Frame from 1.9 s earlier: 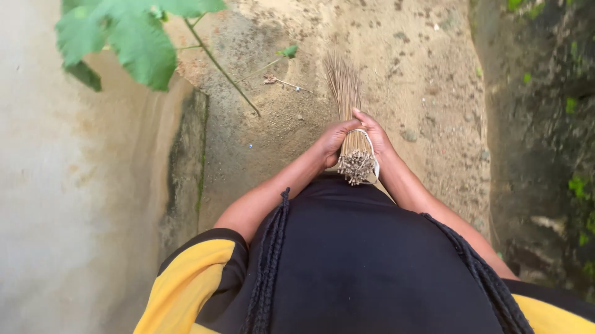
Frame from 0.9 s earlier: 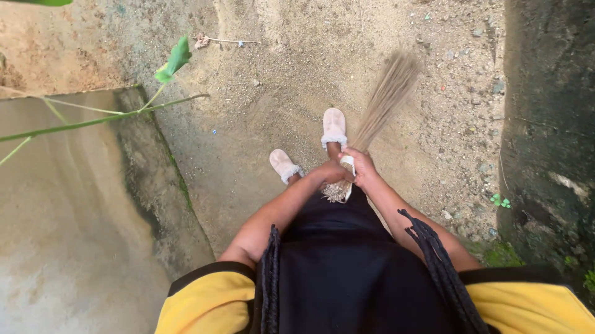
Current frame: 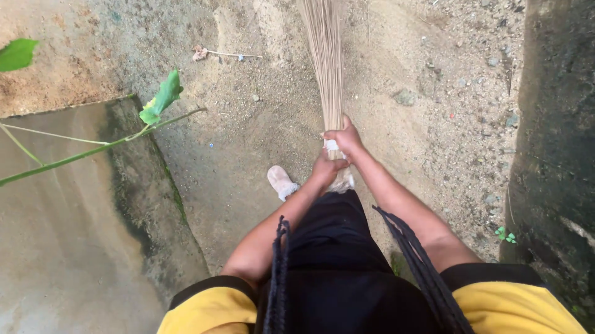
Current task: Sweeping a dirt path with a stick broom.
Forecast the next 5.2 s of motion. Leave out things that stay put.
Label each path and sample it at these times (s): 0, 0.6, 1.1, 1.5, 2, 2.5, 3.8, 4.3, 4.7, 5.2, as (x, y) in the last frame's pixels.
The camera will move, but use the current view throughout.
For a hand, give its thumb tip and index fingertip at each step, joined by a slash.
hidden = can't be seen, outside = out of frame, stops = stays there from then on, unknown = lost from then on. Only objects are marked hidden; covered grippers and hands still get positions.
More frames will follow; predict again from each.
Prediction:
stick broom: (330, 93) (311, 113) (325, 125) (280, 144) (297, 117) (301, 106) (341, 97) (376, 80) (311, 113) (285, 70)
left hand: (345, 164)/(340, 150) (328, 184)/(323, 172) (351, 181)/(347, 171) (343, 196)/(330, 183) (331, 172)/(318, 157) (325, 163)/(319, 151) (375, 163)/(367, 153) (397, 159)/(392, 153) (373, 154)/(362, 150) (341, 139)/(324, 131)
right hand: (326, 136)/(337, 115) (305, 155)/(310, 142) (329, 161)/(332, 152) (313, 183)/(312, 160) (301, 151)/(305, 126) (300, 139)/(305, 112) (347, 136)/(352, 110) (375, 129)/(381, 108) (341, 148)/(336, 128) (307, 122)/(307, 92)

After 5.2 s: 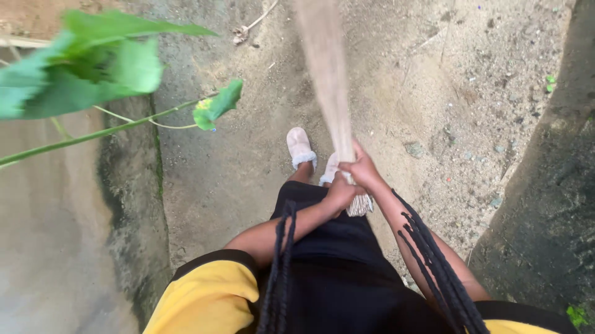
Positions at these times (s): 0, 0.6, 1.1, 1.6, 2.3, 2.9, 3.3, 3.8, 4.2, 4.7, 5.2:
stick broom: (335, 107) (353, 51) (318, 44) (333, 61) (353, 67) (373, 60) (423, 61) (444, 40) (455, 54) (389, 62) (322, 64)
left hand: (366, 188)/(350, 172) (365, 138)/(350, 126) (345, 104)/(343, 99) (366, 129)/(362, 123) (353, 140)/(347, 130) (372, 127)/(362, 117) (388, 131)/(379, 126) (408, 106)/(396, 98) (393, 129)/(386, 110) (365, 143)/(361, 127) (340, 146)/(330, 134)
right hand: (341, 162)/(348, 134) (341, 112)/(354, 83) (324, 86)/(326, 62) (343, 112)/(343, 93) (338, 112)/(346, 100) (359, 98)/(369, 84) (388, 96)/(399, 90) (410, 70)/(419, 66) (398, 96)/(419, 96) (355, 113)/(363, 103) (318, 123)/(323, 113)

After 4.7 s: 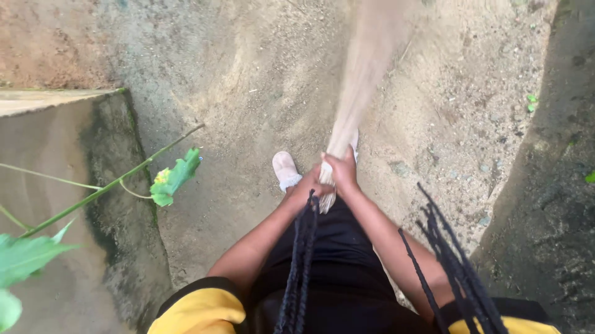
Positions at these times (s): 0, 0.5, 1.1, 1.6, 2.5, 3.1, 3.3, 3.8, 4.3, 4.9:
stick broom: (352, 104) (285, 109) (334, 99) (344, 108) (308, 42) (247, 80) (274, 6) (218, 33) (188, 71) (226, 22)
left hand: (333, 188)/(330, 168) (307, 194)/(299, 178) (340, 161)/(328, 151) (374, 175)/(368, 172) (329, 137)/(311, 126) (297, 117)/(306, 121) (317, 90)/(312, 80) (276, 62)/(277, 57) (253, 77)/(243, 77) (301, 70)/(283, 72)
right hand: (322, 156)/(331, 144) (288, 165)/(293, 153) (325, 140)/(328, 134) (350, 160)/(351, 152) (305, 113)/(308, 101) (270, 111)/(272, 104) (280, 70)/(284, 54) (249, 62)/(249, 55) (223, 83)/(219, 63) (268, 67)/(263, 46)

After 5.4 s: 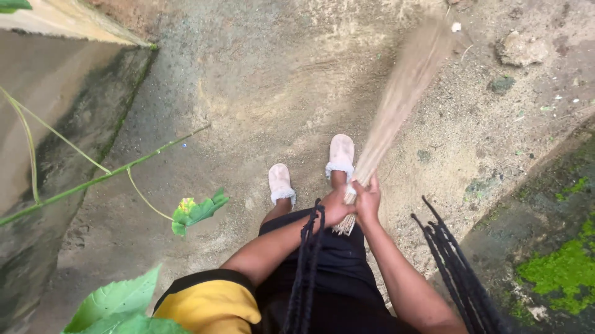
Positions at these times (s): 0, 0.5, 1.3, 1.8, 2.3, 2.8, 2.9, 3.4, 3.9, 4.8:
stick broom: (385, 128) (383, 148) (254, 329) outside hidden hidden hidden hidden hidden hidden
left hand: (357, 208)/(345, 181) (358, 217)/(345, 187) outside outside outside unknown
right hand: (351, 180)/(366, 164) (354, 191)/(359, 182) outside outside unknown

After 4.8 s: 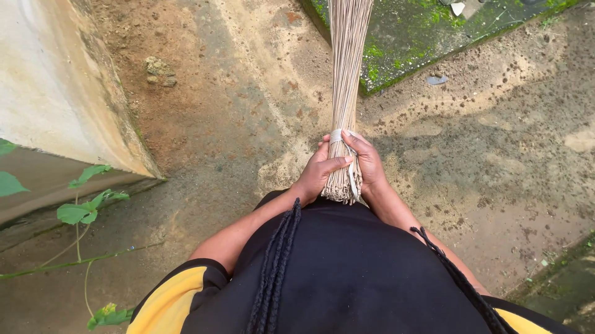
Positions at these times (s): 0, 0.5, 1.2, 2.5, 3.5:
stick broom: (345, 100) (344, 47) outside outside outside
left hand: (347, 155)/(349, 140) (347, 100)/(351, 90) (324, 9)/(329, 5) outside outside
right hand: (346, 130)/(331, 133) (346, 81)/(334, 82) outside outside outside

